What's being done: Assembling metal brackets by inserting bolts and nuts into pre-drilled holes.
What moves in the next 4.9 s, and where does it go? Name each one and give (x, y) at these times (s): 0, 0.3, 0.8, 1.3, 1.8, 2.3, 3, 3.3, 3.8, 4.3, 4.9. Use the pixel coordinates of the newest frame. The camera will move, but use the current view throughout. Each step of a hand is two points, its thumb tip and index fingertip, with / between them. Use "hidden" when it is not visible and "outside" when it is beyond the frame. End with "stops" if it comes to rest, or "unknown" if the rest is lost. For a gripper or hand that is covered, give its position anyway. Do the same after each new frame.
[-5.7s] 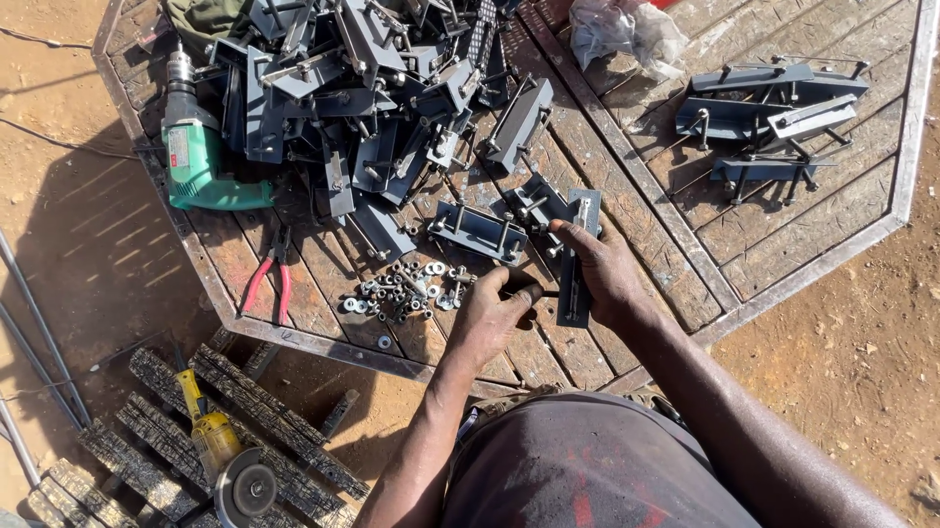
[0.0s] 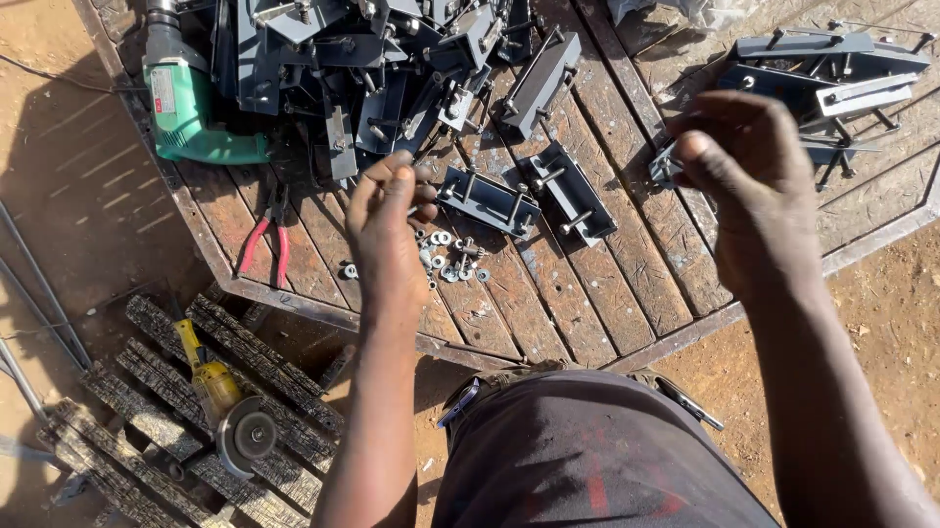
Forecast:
dark grey angle bracket with bolts: (488, 202) (488, 202) (494, 195) (538, 206) (557, 249) (565, 255) (571, 248) (569, 244) (573, 229) (581, 222) (584, 216)
left hand: (407, 176)/(410, 161) (499, 210)/(485, 214) (484, 185)/(473, 169) (511, 181)/(520, 167) (526, 214)/(511, 218) (515, 227)/(519, 227) (528, 227)/(523, 224) (530, 228)/(529, 206) (526, 195)/(535, 206) (540, 192)/(537, 184) (537, 188)/(546, 183)
right hand: (692, 142)/(719, 106) (538, 254)/(550, 229) (512, 232)/(527, 199) (555, 147)/(528, 160) (540, 210)/(542, 215) (542, 211)/(560, 215) (550, 208)/(564, 207) (554, 197)/(568, 200) (550, 182)/(567, 191) (555, 172)/(573, 185) (558, 169)/(577, 184)

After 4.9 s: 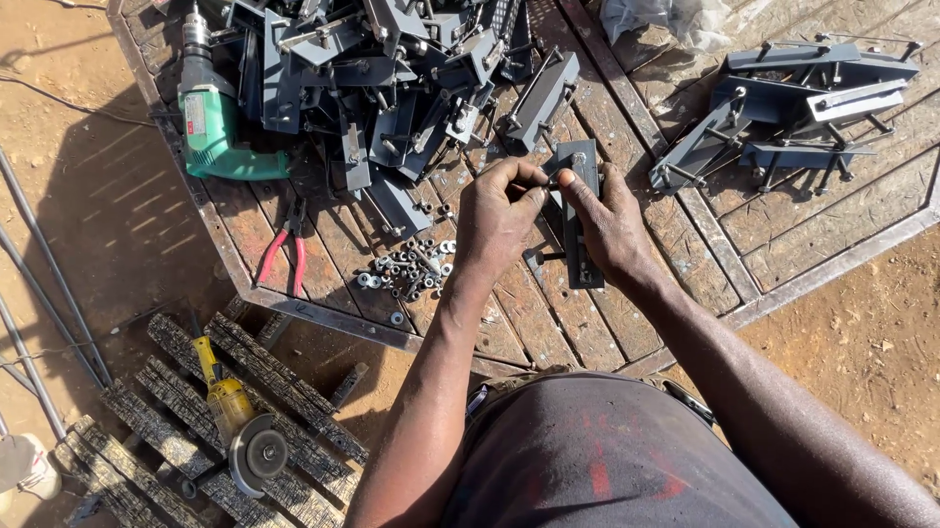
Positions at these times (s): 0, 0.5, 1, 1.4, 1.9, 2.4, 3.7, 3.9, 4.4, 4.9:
dark grey angle bracket with bolts: (580, 214) (589, 202) (595, 165) (590, 177) (592, 176) (589, 183) (558, 252) (561, 253) (564, 248) (572, 234)
left hand: (535, 190)/(543, 184) (530, 205)/(528, 208) (540, 203)/(544, 206) (533, 211)/(539, 208) (543, 221)/(550, 210) (545, 219)/(544, 209) (530, 204)/(535, 197) (533, 205)/(532, 202) (529, 203)/(534, 188) (515, 217)/(544, 194)
right hand: (555, 171)/(574, 187) (566, 151)/(579, 171) (579, 102)/(586, 136) (577, 114)/(585, 149) (577, 119)/(584, 153) (576, 126)/(585, 156) (581, 194)/(534, 245) (584, 190)/(536, 245) (585, 187)/(536, 234) (590, 174)/(545, 226)

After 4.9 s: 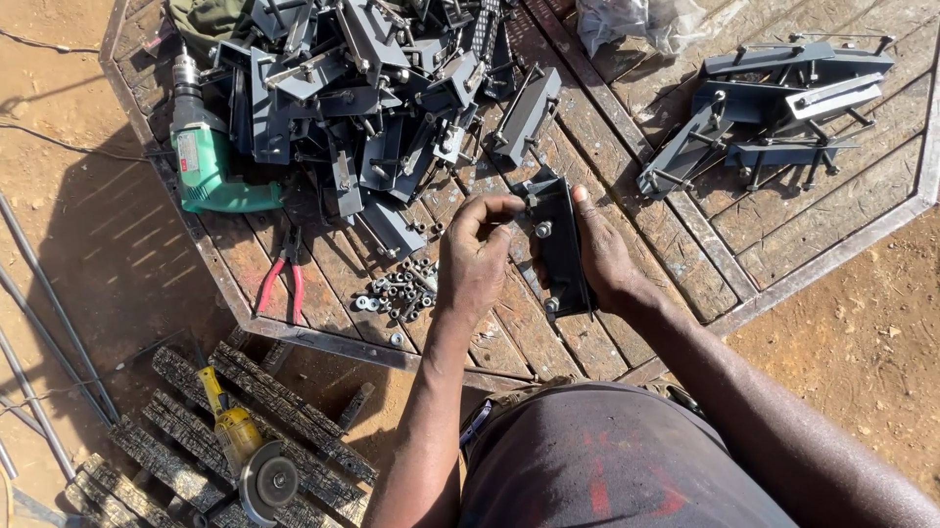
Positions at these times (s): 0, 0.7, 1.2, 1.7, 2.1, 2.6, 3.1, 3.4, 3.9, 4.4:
dark grey angle bracket with bolts: (560, 248) (582, 230) (587, 224) (584, 235) (639, 257) (802, 81) stops
dark grey angle bracket with bolts: (543, 183) (543, 183) (543, 183) (543, 183) (543, 183) (543, 183) (559, 161) (564, 167) (578, 226) (552, 356)
left hand: (501, 236)/(527, 212) (548, 294)/(558, 288) (531, 299)/(556, 284) (532, 295)/(555, 293) (481, 283)/(488, 274) (495, 283)/(505, 276) (481, 280)/(493, 267) (493, 271)/(506, 258) (508, 274)/(515, 262) (507, 227)/(518, 244)
right hand: (571, 190)/(531, 242) (616, 167)/(560, 211) (624, 163)/(565, 198) (617, 175)/(567, 213) (650, 207)/(635, 229) (820, 76)/(836, 77) (547, 239)/(575, 183) (566, 230)/(577, 207) (577, 245)/(574, 234) (581, 228)/(558, 268)

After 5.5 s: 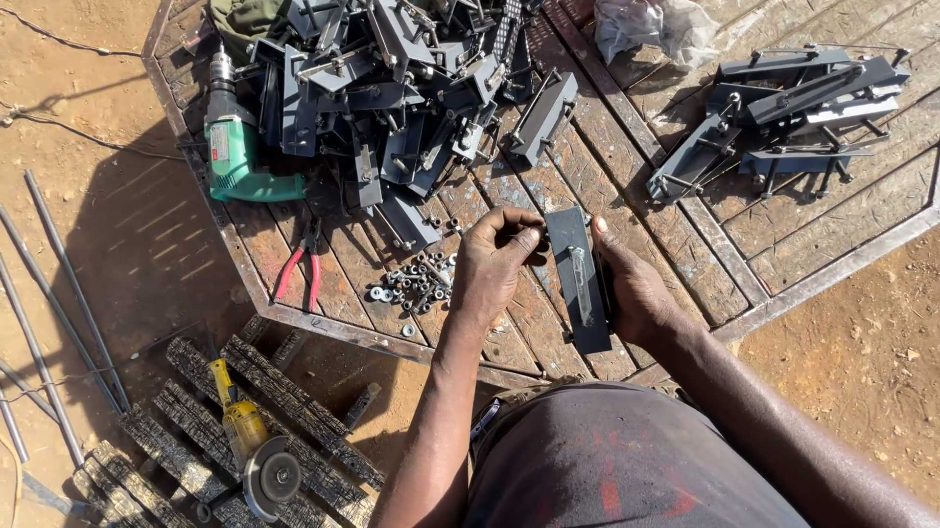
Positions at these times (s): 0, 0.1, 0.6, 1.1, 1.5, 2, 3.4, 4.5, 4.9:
dark grey angle bracket with bolts: (579, 280) (577, 275) (573, 280) (573, 276) (595, 251) (611, 236) (596, 263) (594, 278) (591, 276)
left hand: (535, 226)/(537, 224) (532, 229)/(533, 224) (537, 225)/(538, 235) (538, 242)/(542, 224) (580, 300)/(575, 312) (581, 295)/(578, 280) (543, 225)/(546, 222) (541, 236)/(551, 232) (519, 222)/(541, 236)
right hand: (594, 219)/(566, 256) (595, 219)/(569, 255) (590, 222)/(567, 257) (592, 216)/(568, 250) (627, 204)/(590, 228) (641, 189)/(606, 211) (622, 208)/(567, 243) (560, 236)/(566, 260) (562, 238)/(567, 260)

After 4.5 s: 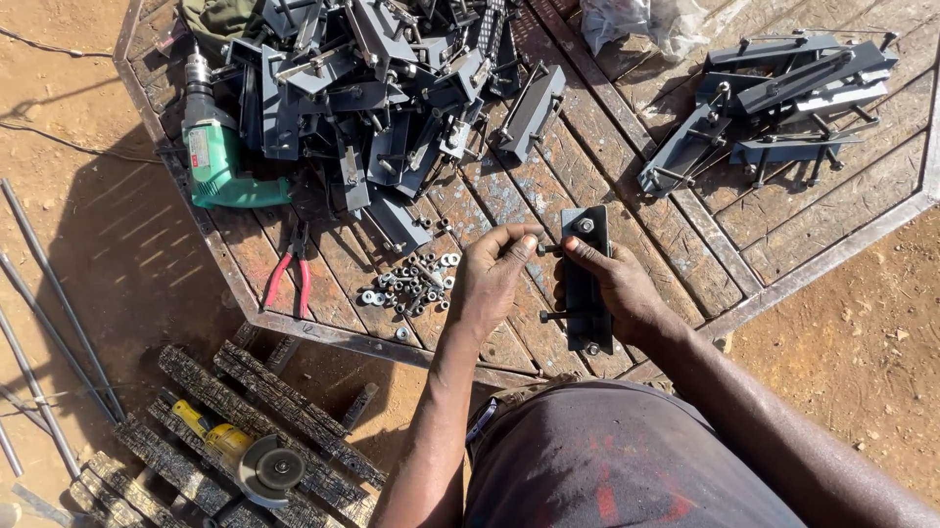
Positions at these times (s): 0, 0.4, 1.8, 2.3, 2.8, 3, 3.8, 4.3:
dark grey angle bracket with bolts: (587, 279) (585, 278) (604, 262) (605, 252) (605, 248) (629, 234) (738, 113) (738, 113)
dark grey angle bracket with bolts: (530, 113) (530, 113) (530, 113) (530, 113) (530, 113) (530, 113) (530, 110) (596, 194)
left hand: (533, 237)/(543, 233) (509, 225)/(532, 238) (557, 283)/(555, 276) (560, 282)/(562, 270) (551, 263)/(562, 258) (522, 228)/(525, 219) (506, 238)/(514, 227) (509, 227)/(515, 216)
right hand: (552, 237)/(559, 260) (554, 238)/(560, 260) (582, 213)/(577, 232) (584, 203)/(579, 223) (586, 199)/(583, 220) (618, 176)/(618, 196) (517, 107)/(572, 75) (599, 175)/(582, 167)

